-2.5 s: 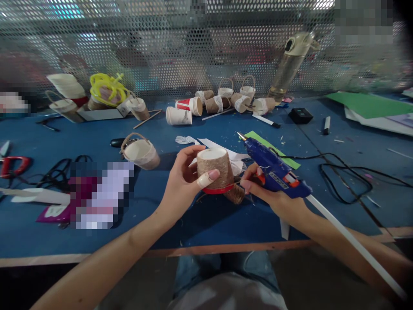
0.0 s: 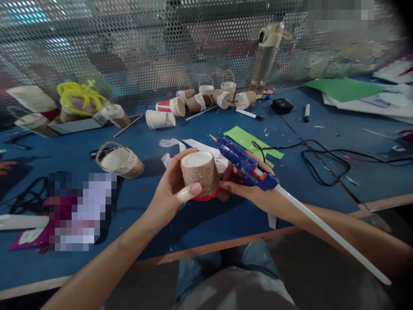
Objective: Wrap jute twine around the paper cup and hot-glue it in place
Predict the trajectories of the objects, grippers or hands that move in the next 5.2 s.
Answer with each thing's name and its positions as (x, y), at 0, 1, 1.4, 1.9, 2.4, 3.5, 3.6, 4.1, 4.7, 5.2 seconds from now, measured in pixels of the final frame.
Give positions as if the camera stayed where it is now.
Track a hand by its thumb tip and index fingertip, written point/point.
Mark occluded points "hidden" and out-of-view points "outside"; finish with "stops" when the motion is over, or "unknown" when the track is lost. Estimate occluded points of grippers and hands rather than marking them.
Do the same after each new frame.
twine-wrapped red paper cup: (201, 176) (199, 178) (198, 175) (199, 179) (197, 175) (188, 171) (186, 170) (178, 168) stops
blue hot glue gun: (246, 164) (243, 165) (243, 165) (243, 167) (246, 166) (247, 167) (249, 166) (253, 189) (254, 197) (252, 197)
left hand: (201, 186)/(195, 154) (201, 191)/(195, 153) (202, 187)/(195, 150) (201, 190)/(198, 152) (198, 185)/(194, 153) (181, 169)/(189, 149) (180, 167)/(188, 147) (164, 164)/(180, 143) (162, 170)/(178, 146) (170, 168)/(174, 142)
right hand: (221, 190)/(231, 175) (221, 188)/(231, 172) (221, 185)/(231, 173) (223, 190)/(232, 174) (221, 187)/(232, 173) (222, 189)/(232, 177) (222, 186)/(233, 176) (231, 205)/(243, 199) (236, 199)/(251, 199) (239, 194)/(252, 194)

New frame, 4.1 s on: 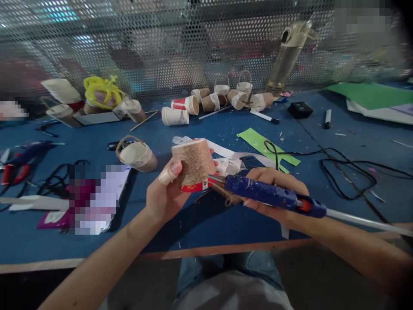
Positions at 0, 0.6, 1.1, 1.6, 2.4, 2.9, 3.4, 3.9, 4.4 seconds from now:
twine-wrapped red paper cup: (194, 165) (192, 167) (191, 165) (193, 163) (197, 164) (197, 164) (196, 164) (193, 164) (214, 173)
blue hot glue gun: (271, 195) (269, 202) (266, 202) (265, 202) (264, 207) (265, 206) (264, 205) (269, 199) (272, 197)
left hand: (183, 160)/(196, 140) (180, 167)/(195, 144) (188, 166)/(191, 140) (186, 164)/(191, 143) (186, 161)/(196, 150) (183, 160)/(196, 150) (179, 157)/(190, 153) (180, 155)/(191, 153) (204, 168)/(210, 153)
right hand: (246, 208)/(259, 204) (249, 203)/(266, 204) (252, 198)/(267, 199) (254, 197)/(268, 199) (251, 200)/(265, 199) (253, 200)/(266, 201) (253, 200)/(266, 201) (254, 196)/(271, 198) (245, 191)/(261, 198)

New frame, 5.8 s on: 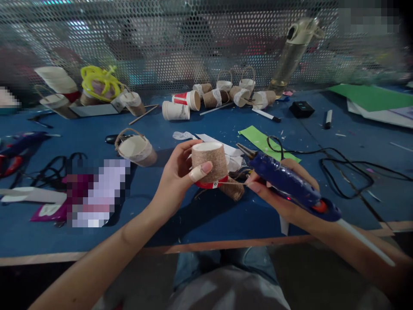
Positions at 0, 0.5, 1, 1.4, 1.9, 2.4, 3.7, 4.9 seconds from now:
twine-wrapped red paper cup: (210, 165) (213, 167) (217, 169) (218, 170) (220, 173) (219, 173) (213, 161) (194, 161)
blue hot glue gun: (289, 183) (282, 168) (278, 168) (275, 168) (272, 170) (271, 171) (257, 161) (262, 193)
left hand: (212, 165)/(203, 145) (211, 168)/(205, 147) (213, 170)/(209, 148) (213, 171)/(211, 149) (215, 175)/(212, 152) (211, 175)/(213, 150) (203, 155)/(210, 135) (182, 149)/(193, 139)
right hand: (251, 182)/(264, 184) (246, 175)/(253, 178) (245, 174)/(251, 178) (244, 175)/(254, 176) (242, 178)/(253, 177) (241, 182)/(254, 177) (232, 173)/(241, 169) (236, 200)/(244, 192)

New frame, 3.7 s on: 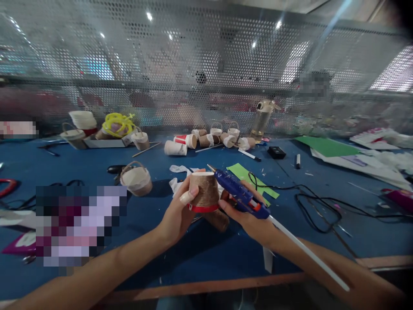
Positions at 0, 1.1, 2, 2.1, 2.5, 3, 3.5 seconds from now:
twine-wrapped red paper cup: (204, 192) (188, 191) (188, 198) (188, 193) (193, 195) stops
blue hot glue gun: (239, 193) (245, 223) (234, 196) (239, 190) (260, 183) (301, 194) (269, 231)
spool of jute twine: (217, 220) (217, 220) (217, 220) (217, 220) (219, 219) (205, 252) (208, 252)
left hand: (197, 186)/(204, 170) (180, 180)/(190, 172) (178, 186)/(187, 172) (182, 185)/(189, 172) (185, 185)/(195, 178) (184, 186)/(194, 174) (187, 191)/(196, 176)
right hand: (220, 203)/(228, 200) (223, 231)/(229, 221) (222, 206)/(228, 203) (223, 201)/(231, 199) (233, 187)/(244, 188) (241, 195)/(253, 192) (240, 243)/(250, 238)

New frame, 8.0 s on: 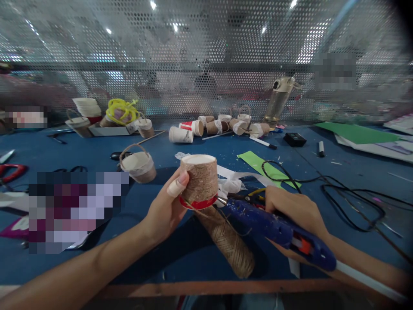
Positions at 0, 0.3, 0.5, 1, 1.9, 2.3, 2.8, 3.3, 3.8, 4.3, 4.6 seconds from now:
twine-wrapped red paper cup: (199, 182) (201, 181) (199, 180) (201, 181) (206, 179) (204, 183) (206, 186) (208, 188) (211, 191) (213, 193) (214, 193)
blue hot glue gun: (276, 230) (276, 229) (276, 229) (291, 216) (274, 206) (293, 219) (280, 193) (274, 186) stops
left hand: (190, 169)/(206, 164) (192, 170)/(206, 166) (189, 168)/(203, 161) (189, 166)/(204, 165) (201, 173)/(203, 162) (210, 183)/(199, 165) (208, 184)/(202, 169) (210, 186)/(203, 170) (208, 191)/(207, 173) (210, 196)/(209, 174) (209, 199)/(210, 176)

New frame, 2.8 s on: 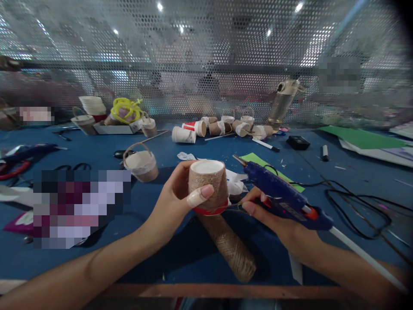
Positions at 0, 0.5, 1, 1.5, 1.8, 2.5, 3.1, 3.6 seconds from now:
twine-wrapped red paper cup: (208, 187) (211, 189) (214, 192) stops
blue hot glue gun: (284, 196) (278, 189) (276, 187) (275, 188) (276, 189) (272, 192) stops
left hand: (212, 185)/(205, 169) (213, 187)/(207, 171) (212, 192)/(210, 174) (213, 198)/(212, 175) (212, 200)/(213, 177) (219, 206)/(220, 174) (214, 197)/(217, 170) (219, 205)/(220, 175)
right hand: (243, 203)/(249, 205) (242, 199)/(248, 206) (241, 201)/(248, 208) (241, 201)/(247, 204) (240, 202)/(249, 203) (238, 207)/(247, 201) (240, 203)/(249, 200) (239, 204)/(248, 197)

